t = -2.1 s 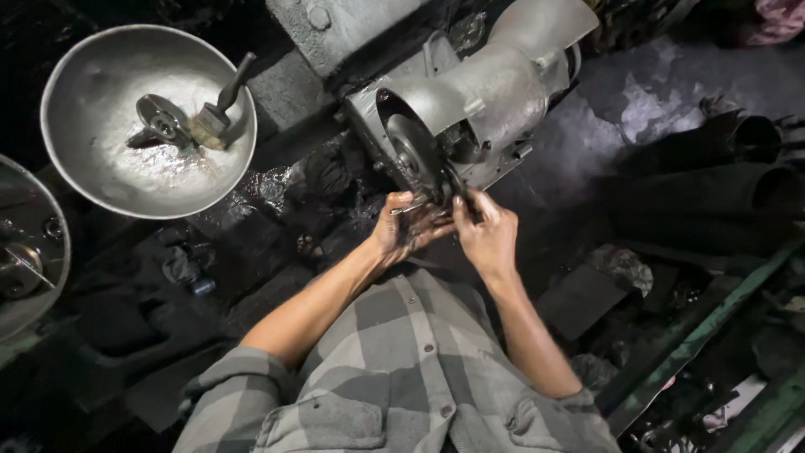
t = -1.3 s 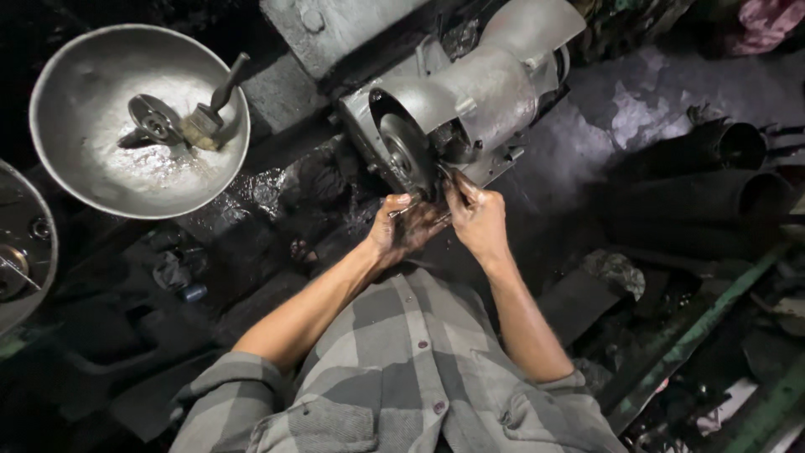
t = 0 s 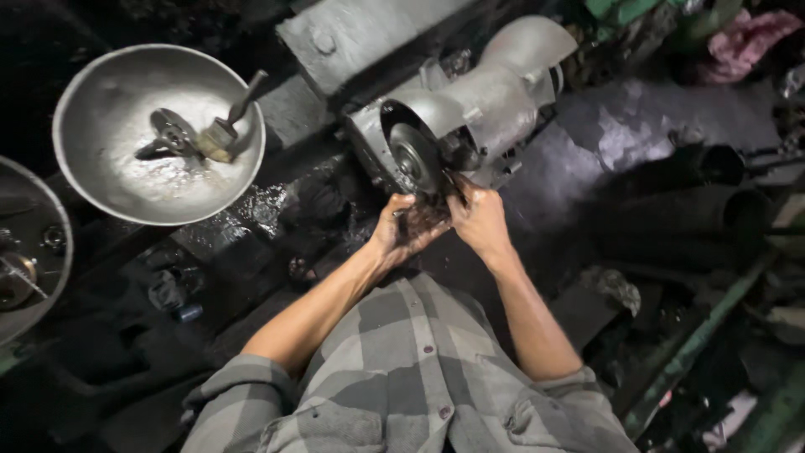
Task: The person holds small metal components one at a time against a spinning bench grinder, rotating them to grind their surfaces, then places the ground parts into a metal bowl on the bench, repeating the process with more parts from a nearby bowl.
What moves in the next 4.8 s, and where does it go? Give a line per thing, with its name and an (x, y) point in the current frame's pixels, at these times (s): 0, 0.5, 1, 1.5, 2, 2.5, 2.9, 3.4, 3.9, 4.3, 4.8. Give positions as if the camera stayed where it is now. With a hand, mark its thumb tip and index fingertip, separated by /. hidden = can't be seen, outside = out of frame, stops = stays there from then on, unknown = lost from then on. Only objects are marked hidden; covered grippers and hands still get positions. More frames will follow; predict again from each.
left hand: (412, 199)/(446, 195) (424, 222)/(431, 205) (408, 200)/(448, 196) (421, 219)/(432, 205) (412, 204)/(443, 203) (414, 203)/(443, 198) (415, 211)/(438, 209) (412, 198)/(447, 198) (422, 215)/(435, 206) (414, 200)/(441, 199) (427, 225)/(429, 199)
right hand: (451, 192)/(449, 170) (455, 217)/(456, 208) (453, 195)/(451, 176) (456, 222)/(456, 217) (453, 195)/(452, 182) (455, 207)/(457, 198) (450, 206)/(451, 197) (450, 195)/(450, 190) (454, 206)/(454, 196) (451, 194)/(452, 180) (453, 213)/(456, 201)

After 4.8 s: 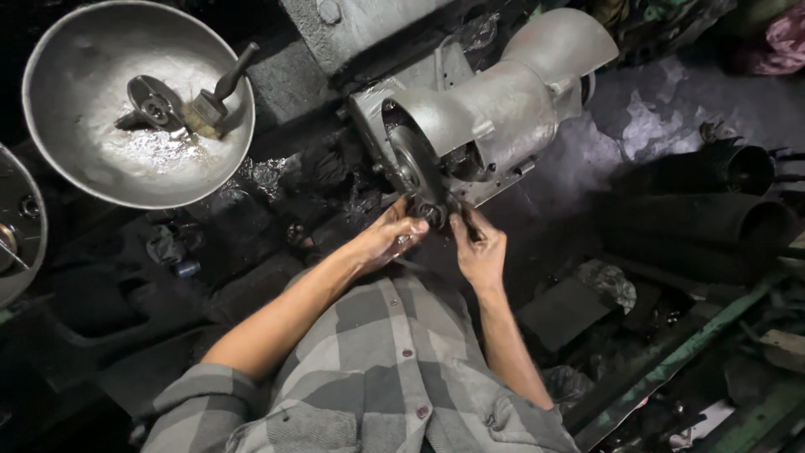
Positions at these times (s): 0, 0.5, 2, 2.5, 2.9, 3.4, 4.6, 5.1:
crankshaft half with bearing: (434, 215) (431, 206) (433, 228) (426, 211) (422, 209) (442, 215) (429, 213) (465, 242)
left hand: (423, 226)/(431, 195) (413, 203)/(428, 195) (421, 214)/(441, 224) (390, 194)/(434, 206) (387, 191)/(431, 195) (410, 201)/(454, 212) (393, 191)/(444, 195) (423, 236)/(462, 223)
right hand: (454, 215)/(458, 202) (453, 198)/(456, 182) (458, 218)/(449, 207) (452, 192)/(442, 191) (452, 190)/(446, 188) (469, 208)/(469, 203) (455, 194)/(453, 190) (488, 247)/(484, 227)

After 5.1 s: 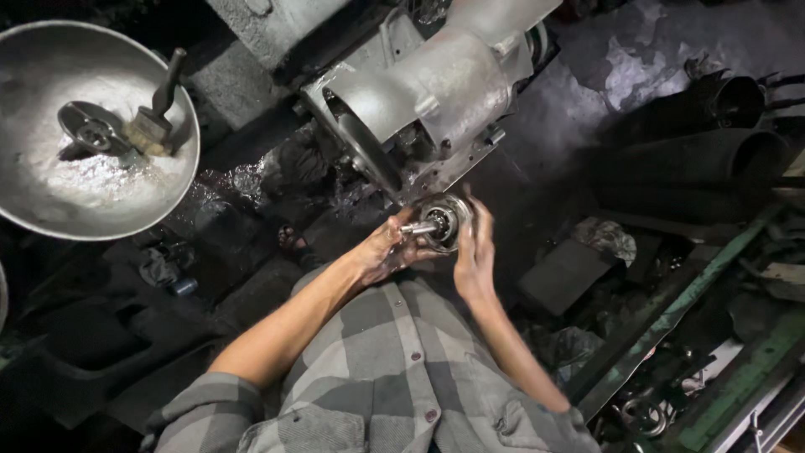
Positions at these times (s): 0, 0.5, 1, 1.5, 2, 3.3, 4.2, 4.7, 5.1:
crankshaft half with bearing: (440, 224) (397, 196) (439, 209) (400, 201) (403, 195) (433, 203) (399, 195) (443, 228) (391, 196)
left hand: (393, 225)/(435, 205) (346, 186)/(405, 172) (398, 200)/(445, 199) (356, 190)/(407, 184) (359, 181)/(412, 172) (391, 191)/(439, 189) (351, 180)/(410, 177) (396, 232)/(434, 210) (343, 181)/(400, 172)
right hand: (465, 225)/(460, 205) (419, 167)/(416, 164) (458, 198)/(456, 195) (425, 178)/(419, 179) (426, 174)/(425, 184) (453, 188)/(446, 186) (417, 175)/(420, 183) (456, 230)/(459, 203) (415, 170)/(407, 166)

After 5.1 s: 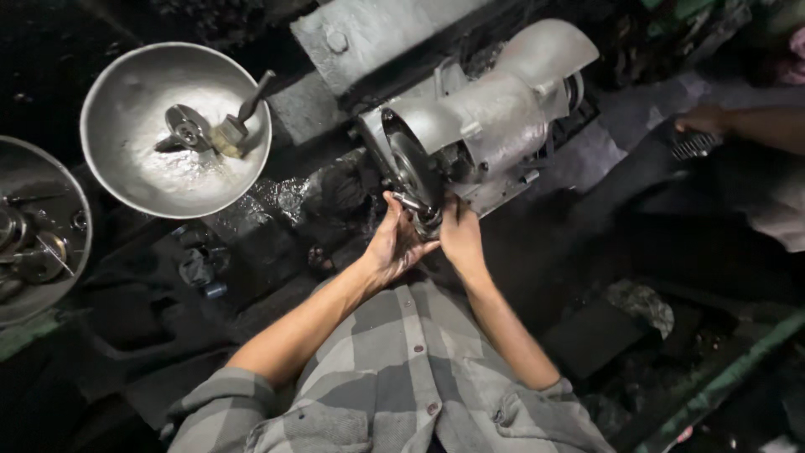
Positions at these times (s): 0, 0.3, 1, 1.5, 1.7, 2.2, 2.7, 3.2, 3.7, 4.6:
crankshaft half with bearing: (425, 218) (436, 223) (435, 219) (440, 221) (461, 242) (438, 244) (375, 254) (197, 324) (116, 348) (78, 318)
black-handled paintbrush: (238, 122) (238, 122) (238, 122) (238, 122) (238, 122) (238, 122) (238, 122) (267, 115) (189, 137) (103, 216)
left hand: (385, 196)/(436, 197) (397, 197)/(452, 209) (394, 204)/(447, 201) (405, 203)/(451, 208) (446, 225)/(461, 233) (445, 219)/(455, 237) (375, 225)/(390, 227) (168, 320)/(197, 291) (69, 354)/(102, 315) (17, 329)/(61, 284)
right hand: (450, 197)/(443, 194) (459, 203)/(455, 206) (458, 202)/(453, 206) (462, 210)/(459, 210) (477, 237)/(488, 224) (425, 224)/(436, 216) (355, 245)/(352, 230) (271, 60)/(285, 47) (132, 149)/(135, 136) (80, 228)/(46, 230)

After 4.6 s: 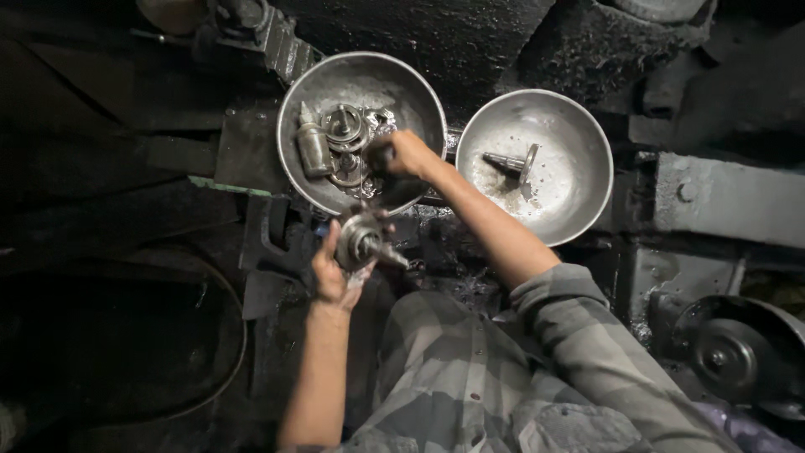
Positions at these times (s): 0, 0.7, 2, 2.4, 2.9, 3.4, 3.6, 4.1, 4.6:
crankshaft half with bearing: (365, 242) (388, 165) (403, 164) (388, 160) (391, 165) (377, 174) (369, 173) (392, 167) (508, 210)
black-handled paintbrush: (381, 156) (405, 106) (442, 99) (457, 161) (430, 146) (432, 190) (402, 213) (472, 191) (368, 164)
left hand: (329, 220)/(371, 207) (367, 129)/(394, 122) (376, 136)/(404, 131) (362, 135)/(379, 131) (370, 144)/(373, 135) (336, 150)/(373, 153) (336, 147)/(376, 146) (372, 145)/(381, 137) (507, 182)/(505, 174)
right hand: (380, 162)/(358, 146) (391, 129)/(389, 109) (421, 118)/(427, 111) (437, 160)/(443, 150) (422, 150)/(429, 136) (420, 207)/(411, 186) (404, 218)/(388, 196) (468, 202)/(469, 158) (581, 278)/(593, 267)

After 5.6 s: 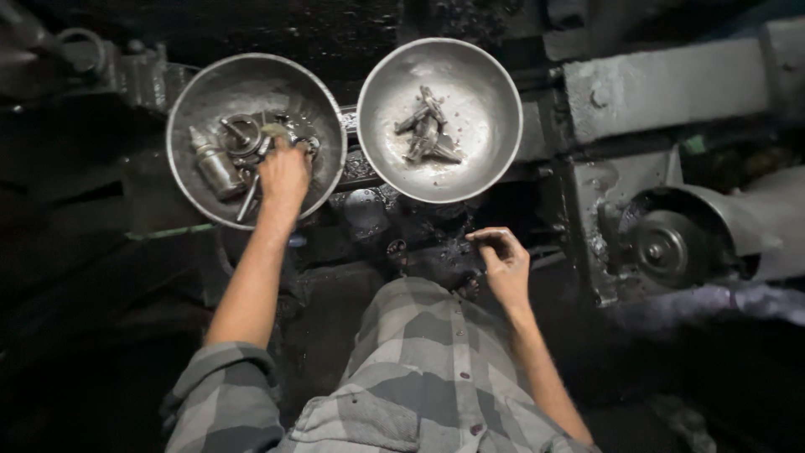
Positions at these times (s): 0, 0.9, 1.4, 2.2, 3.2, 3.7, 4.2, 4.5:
small ball bearing: (304, 150) (540, 249) (623, 292) (633, 282) (636, 287) (631, 293) (643, 292) (644, 291)
left hand: (309, 155)/(302, 149) (523, 236)/(522, 237) (600, 280)/(605, 288) (598, 267)/(600, 280) (607, 277)/(602, 292) (601, 285)/(598, 282) (601, 285)/(602, 280) (605, 286)/(605, 279)
right hand: (483, 244)/(477, 237) (538, 293)/(537, 277) (607, 296)/(598, 283) (617, 285)/(607, 276) (616, 293)/(603, 281) (628, 285)/(613, 277) (636, 288)/(621, 274) (637, 288)/(622, 277)

